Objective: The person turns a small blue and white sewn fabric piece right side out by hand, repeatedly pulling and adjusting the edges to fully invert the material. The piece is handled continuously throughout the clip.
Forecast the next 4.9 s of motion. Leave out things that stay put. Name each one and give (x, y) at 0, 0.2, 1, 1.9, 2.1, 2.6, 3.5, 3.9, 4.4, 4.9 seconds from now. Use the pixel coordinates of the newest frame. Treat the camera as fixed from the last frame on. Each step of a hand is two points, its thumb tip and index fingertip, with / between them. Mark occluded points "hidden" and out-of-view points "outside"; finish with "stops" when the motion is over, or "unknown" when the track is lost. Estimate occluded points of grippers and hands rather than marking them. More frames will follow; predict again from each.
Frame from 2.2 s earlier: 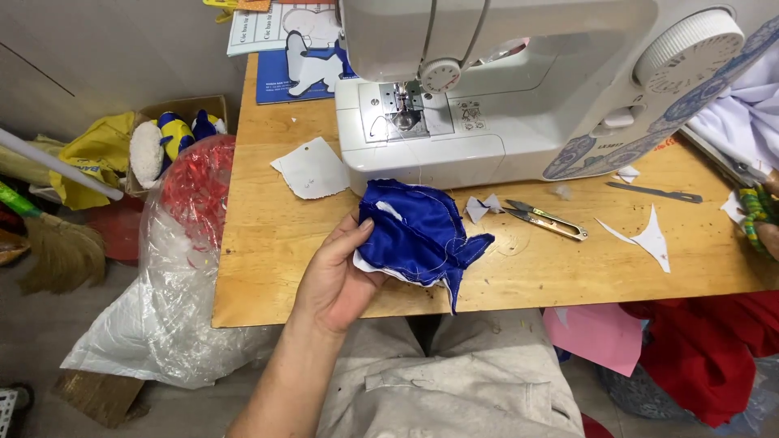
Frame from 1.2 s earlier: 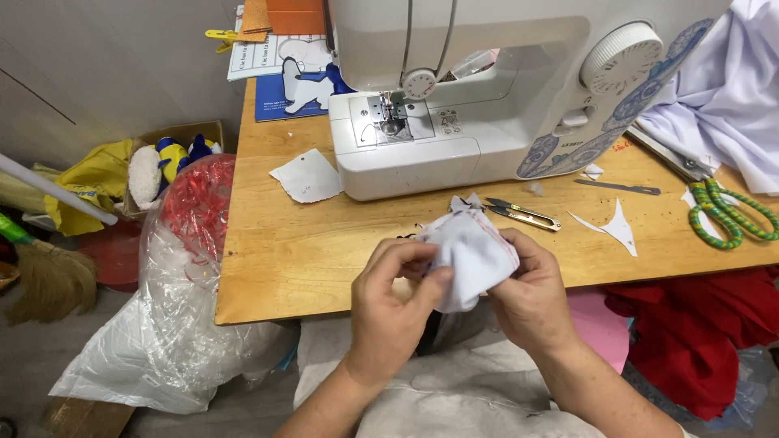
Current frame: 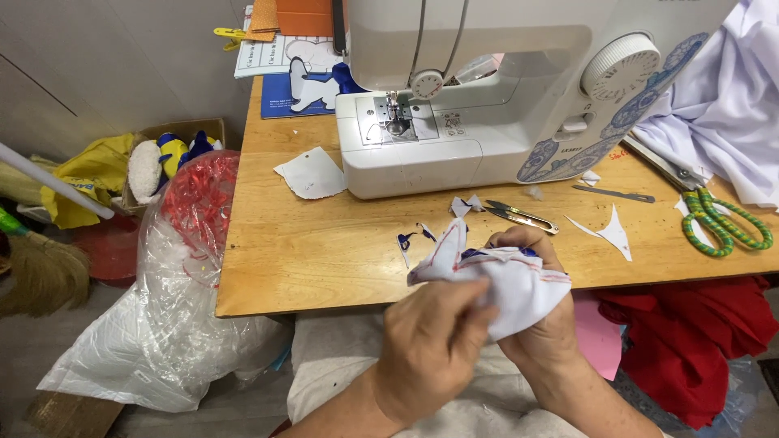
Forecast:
blue and white sewn fabric piece: (502, 282) (511, 291) (513, 327) (532, 326) (535, 332) (547, 342) (526, 280) (520, 248) (505, 240) (491, 217)
left hand: (495, 315)/(484, 290) (482, 288)/(460, 240) (485, 264)/(481, 283) (513, 304)/(513, 292) (514, 315)/(502, 302) (518, 330)/(508, 306) (499, 267)/(500, 225) (480, 231)/(494, 257) (462, 227)/(464, 231) (428, 196)/(427, 168)
right hand: (510, 262)/(510, 248) (514, 272)/(509, 254) (507, 301)/(499, 291) (522, 309)/(506, 307) (520, 318)/(509, 315) (539, 329)/(525, 329) (523, 280)/(516, 277) (529, 261)/(524, 242) (515, 243)/(512, 236) (527, 214)/(523, 219)

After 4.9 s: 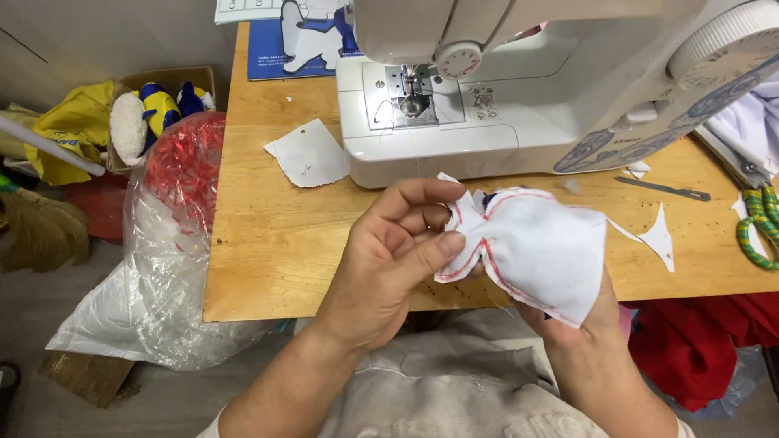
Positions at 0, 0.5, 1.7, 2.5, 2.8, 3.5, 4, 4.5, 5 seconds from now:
blue and white sewn fabric piece: (533, 249) (531, 291) (578, 291) (589, 286) (593, 308) (587, 281) (593, 293) (603, 291) (597, 300)
left hand: (461, 241)/(460, 195) (479, 241)/(485, 213) (554, 335)/(545, 328) (563, 322)/(563, 301) (560, 350)/(573, 333) (532, 321)/(541, 301) (545, 343)/(544, 327) (571, 319)/(539, 316) (573, 355)/(545, 224)
right hand: (573, 233)/(566, 238) (545, 262)/(538, 262) (566, 317)/(552, 261) (590, 256)/(536, 244) (576, 270)/(556, 274) (572, 283)/(527, 289) (586, 254)/(549, 276) (626, 269)/(528, 242) (603, 333)/(573, 321)

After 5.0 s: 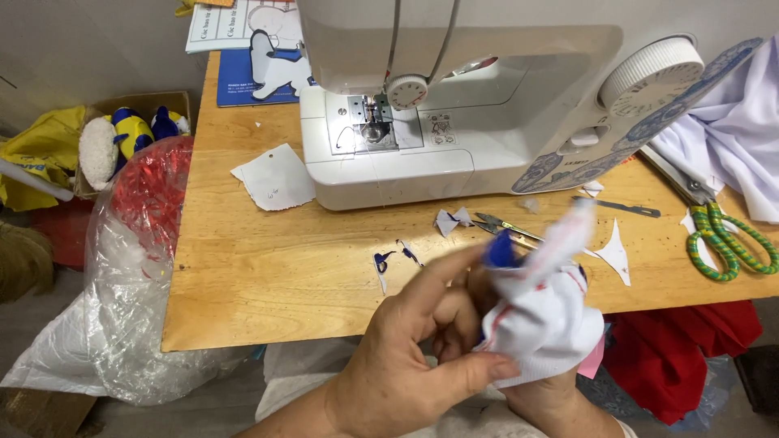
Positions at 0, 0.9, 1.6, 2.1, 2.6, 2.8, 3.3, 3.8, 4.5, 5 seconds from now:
blue and white sewn fabric piece: (540, 314) (519, 330) (528, 350) (544, 343) (544, 354) (541, 360) (502, 323) (482, 363) (484, 357) (500, 357)
left hand: (508, 369)/(483, 243) (458, 316)/(421, 236) (497, 327)/(495, 305) (499, 379)/(509, 377) (495, 386)/(506, 389) (497, 397)/(508, 394) (461, 426)/(412, 360) (455, 307)/(464, 255) (475, 292)/(482, 258) (468, 300)/(477, 267)
right hand: (555, 347)/(525, 336) (535, 318)/(524, 292) (541, 334)/(526, 316) (590, 360)/(594, 372) (632, 362)/(618, 393) (593, 347)/(593, 365) (557, 336)/(555, 326) (543, 380)/(541, 382) (559, 375)/(539, 366) (593, 371)/(564, 369)

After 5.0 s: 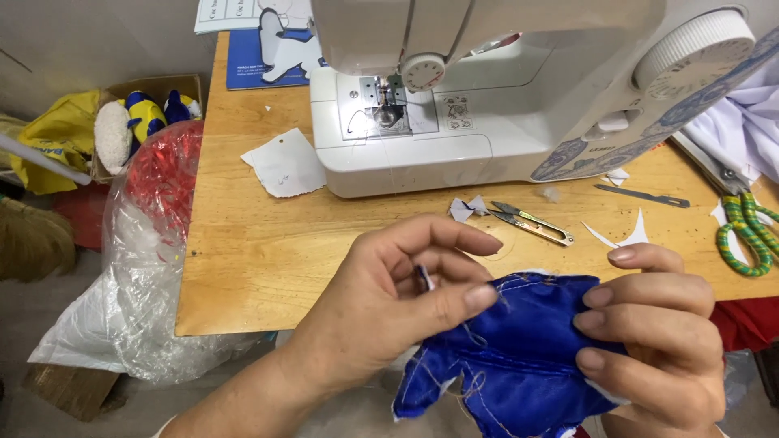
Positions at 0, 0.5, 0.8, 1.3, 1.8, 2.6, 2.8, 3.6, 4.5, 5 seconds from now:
blue and white sewn fabric piece: (517, 350) (533, 357) (542, 348) (526, 353) (518, 338) (502, 336) (505, 346) (502, 331) (496, 347) (501, 346)
left hand: (486, 290)/(495, 255) (499, 340)/(512, 279) (495, 362)/(516, 265) (508, 339)/(526, 291) (497, 318)/(516, 276) (458, 302)/(470, 258) (454, 301)/(470, 261) (428, 302)/(439, 253) (480, 324)/(486, 323) (492, 333)/(483, 326)
right hand: (620, 368)/(586, 364) (616, 356)/(598, 361) (628, 327)/(614, 314) (586, 321)/(590, 326) (560, 324)/(574, 309) (561, 280)/(598, 289) (568, 291)/(602, 299) (567, 266)/(609, 293) (512, 324)/(546, 307) (521, 324)/(532, 300)

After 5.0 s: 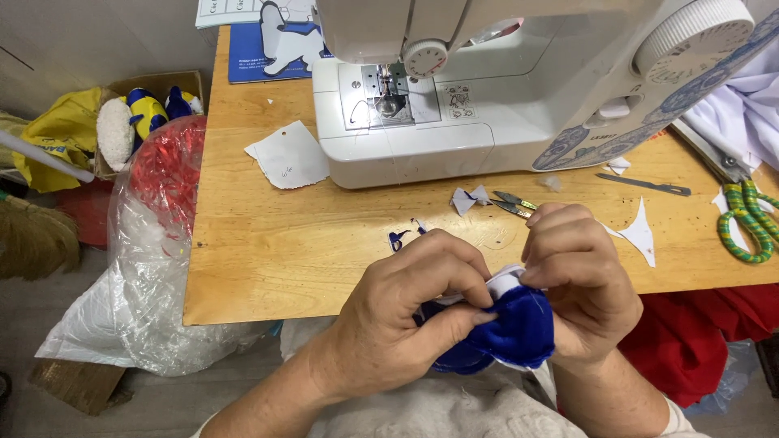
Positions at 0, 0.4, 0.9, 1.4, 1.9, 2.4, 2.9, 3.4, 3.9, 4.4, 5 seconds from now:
blue and white sewn fabric piece: (502, 325) (493, 346) (508, 348) (504, 353) (510, 306) (515, 306) (476, 320) (468, 301) (435, 243) (452, 248) (455, 259)
left hand: (492, 312)/(483, 305) (478, 298)/(453, 286) (473, 321)/(471, 264) (463, 316)/(464, 261) (449, 307)/(473, 302) (461, 352)/(471, 347) (453, 268)/(458, 247) (445, 271)/(445, 242) (403, 219)/(411, 194) (453, 268)/(447, 247) (455, 263)/(441, 258)
right hand: (520, 303)/(531, 281) (533, 334)/(543, 316) (550, 316)/(573, 308) (548, 323)/(584, 302) (580, 336)/(568, 352) (600, 334)/(585, 349) (506, 292)/(493, 256) (492, 253)/(502, 224) (437, 276)/(446, 240) (441, 278)/(443, 238) (468, 266)/(467, 237)

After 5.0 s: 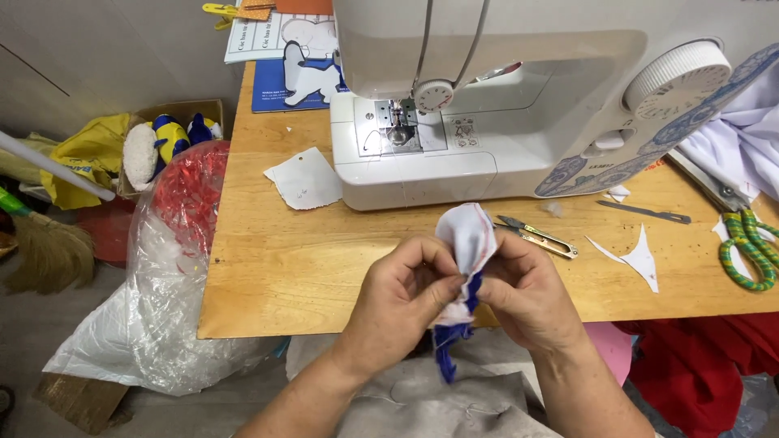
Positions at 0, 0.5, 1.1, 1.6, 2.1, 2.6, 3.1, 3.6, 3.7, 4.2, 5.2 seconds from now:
blue and white sewn fabric piece: (463, 277) (457, 267) (491, 264) (491, 256) (479, 272) (514, 283) (548, 303) (561, 311) (559, 307) (556, 284) (568, 297)
left hand: (463, 281)/(450, 276) (458, 268)/(446, 271) (479, 294)/(484, 285) (504, 305)/(477, 289) (462, 290)/(452, 284) (507, 334)/(485, 319) (511, 341)/(516, 337) (564, 365)/(554, 319) (538, 338)/(564, 322) (526, 319)/(545, 310) (545, 324)/(556, 322)
right hand: (475, 285)/(474, 257) (472, 282)/(479, 257) (479, 288)/(510, 267) (486, 277)/(517, 280) (481, 298)/(499, 276) (516, 294)/(547, 286) (553, 303)/(572, 310) (583, 305)/(587, 313) (579, 298)/(580, 305) (553, 257)/(561, 254) (566, 261)/(569, 267)

